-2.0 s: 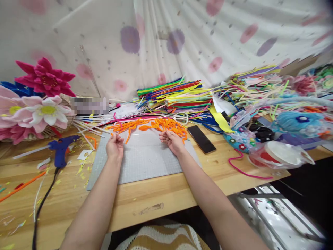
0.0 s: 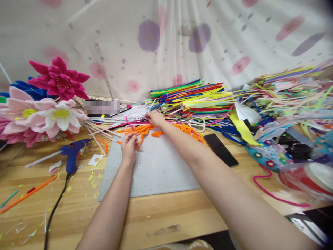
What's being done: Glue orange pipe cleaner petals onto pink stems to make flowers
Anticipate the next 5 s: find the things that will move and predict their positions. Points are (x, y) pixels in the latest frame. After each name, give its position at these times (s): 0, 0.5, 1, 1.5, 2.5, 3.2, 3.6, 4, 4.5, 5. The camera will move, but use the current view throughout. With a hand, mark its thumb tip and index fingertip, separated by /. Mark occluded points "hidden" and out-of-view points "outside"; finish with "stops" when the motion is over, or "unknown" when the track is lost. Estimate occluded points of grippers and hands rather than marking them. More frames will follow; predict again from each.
thin white floral wire: hidden hidden (156, 130) (165, 141) (153, 150) (151, 152) (146, 152) (147, 153) (149, 149) (150, 150)
short orange pipe cleaner piece: (119, 142) (119, 142) (120, 144) (122, 145) (124, 145) (122, 145) (127, 144) (127, 144) (121, 145) (121, 144)
left hand: (137, 135)/(136, 133) (136, 135)/(135, 133) (141, 136)/(141, 133) (143, 138)/(141, 134) (138, 137)/(142, 141) (135, 139)/(138, 143) (126, 139)/(130, 142) (122, 138)/(128, 140) (132, 135)/(135, 138) (130, 136)/(133, 138)
right hand: (149, 118)/(146, 117) (147, 114)/(145, 116) (171, 123)/(168, 123) (186, 141)/(185, 141) (159, 152)/(154, 150) (159, 155)/(154, 153) (161, 157)/(157, 158) (161, 154)/(158, 159) (162, 149)/(158, 151) (165, 152)/(161, 155)

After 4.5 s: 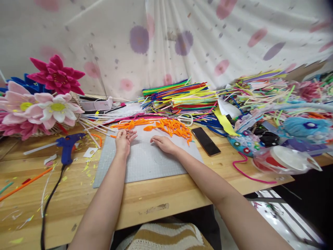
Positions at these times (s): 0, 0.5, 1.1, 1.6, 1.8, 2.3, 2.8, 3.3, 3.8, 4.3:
light pink pipe cleaner: hidden hidden hidden hidden hidden hidden hidden (184, 132) (152, 153) (145, 151)
thin white floral wire: (142, 141) (142, 142) (136, 140) (125, 147) (126, 145) (126, 146) (126, 145) (125, 146) (144, 157) (144, 152)
left hand: (125, 128)/(128, 131) (123, 130)/(127, 131) (109, 130)/(113, 129) (127, 128)/(129, 130) (129, 128)/(131, 130) (129, 128)/(131, 130) (130, 128)/(131, 131) (127, 128)/(130, 130) (151, 141)/(152, 143) (152, 142)/(154, 143)
right hand: (153, 140)/(150, 143) (156, 144)/(153, 147) (166, 139)/(162, 141) (190, 113)/(187, 113) (188, 112)/(187, 112) (188, 111)/(187, 112) (202, 114)/(202, 115) (203, 129)/(201, 130) (162, 135)/(162, 137) (156, 132)/(153, 130)

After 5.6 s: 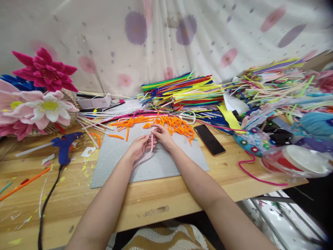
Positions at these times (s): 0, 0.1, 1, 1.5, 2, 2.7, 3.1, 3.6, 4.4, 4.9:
blue hot glue gun: (65, 144) (65, 144) (65, 144) (65, 144) (65, 144) (65, 144) (65, 144) (65, 144) (141, 131) (176, 126)
light pink pipe cleaner: (150, 151) (151, 154) (147, 148) (148, 147) (148, 148) (151, 161) (146, 159) (140, 161) (138, 167) (140, 159)
thin white floral wire: (143, 152) (143, 152) (145, 150) (146, 150) (147, 150) (153, 149) (149, 155) (145, 149) (147, 157) (147, 157)
left hand: (149, 137)/(153, 137) (150, 137)/(153, 137) (155, 141)/(158, 142) (154, 143)/(157, 144) (152, 147)/(157, 145) (151, 139)/(154, 137) (143, 136)/(143, 134) (69, 155)/(53, 153) (140, 145)/(134, 140) (141, 137)/(138, 136)
right hand: (151, 132)/(150, 127) (151, 133)/(149, 126) (164, 126)/(166, 122) (167, 124)/(171, 124) (169, 124)/(172, 123) (151, 129)/(153, 126) (143, 129)/(142, 127) (143, 127)/(142, 125) (150, 145)/(142, 139) (173, 133)/(169, 128)

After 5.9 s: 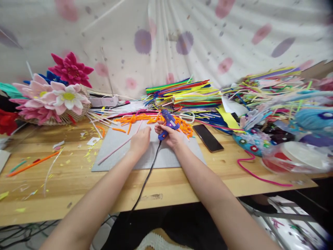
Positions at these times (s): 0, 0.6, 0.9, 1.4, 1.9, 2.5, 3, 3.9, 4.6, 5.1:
blue hot glue gun: (169, 122) (172, 123) (167, 129) (164, 131) (163, 132) (164, 132) (165, 131) (164, 131) (166, 129) (167, 129)
left hand: (149, 133)/(150, 131) (143, 139)/(145, 139) stops
right hand: (162, 126)/(160, 123) (166, 127)/(167, 128) (161, 132)/(165, 136) (159, 135)/(161, 134) (159, 136)/(159, 134) (159, 136)/(160, 134) (159, 135)/(160, 132) (159, 137)/(160, 134) (161, 134)/(161, 130) (161, 132)/(163, 129)

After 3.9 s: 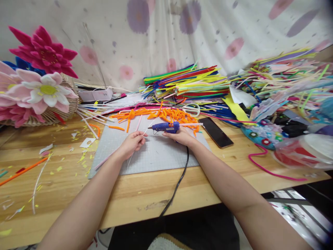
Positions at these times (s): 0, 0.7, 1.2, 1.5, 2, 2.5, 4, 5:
blue hot glue gun: (168, 128) (170, 125) (172, 124) (172, 124) (173, 123) (175, 122) (170, 125) (168, 128)
right hand: (163, 134)/(163, 131) (165, 131)/(164, 126) (165, 129)/(166, 124) (166, 128)/(167, 124) (166, 127)/(168, 124) (168, 126)/(169, 123) (164, 131)/(164, 126) (163, 133)/(162, 128)

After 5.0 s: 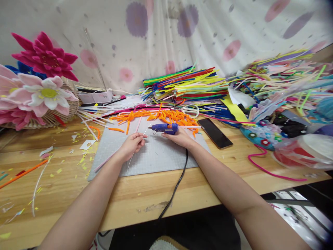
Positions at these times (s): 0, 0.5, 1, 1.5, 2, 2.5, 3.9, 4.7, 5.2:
blue hot glue gun: (167, 129) (170, 128) (173, 129) stops
light pink pipe cleaner: (119, 150) (119, 150) (119, 150) (118, 149) (136, 168) (134, 167) (125, 163) stops
thin white floral wire: (138, 145) (138, 145) (120, 135) (113, 142) (111, 142) (136, 148) (135, 152) stops
left hand: (144, 138)/(147, 137) (144, 137)/(146, 136) (121, 127)/(123, 124) (113, 128)/(116, 125) (114, 132)/(116, 129) (138, 140)/(140, 140) (140, 140)/(141, 139) stops
right hand: (163, 134)/(162, 129) (165, 133)/(165, 128) (173, 137)/(176, 131) (136, 135)/(141, 132) (138, 135)/(139, 135) (145, 132)/(147, 132) (142, 134)/(143, 135) (141, 132)/(142, 135) (144, 126)/(145, 123)

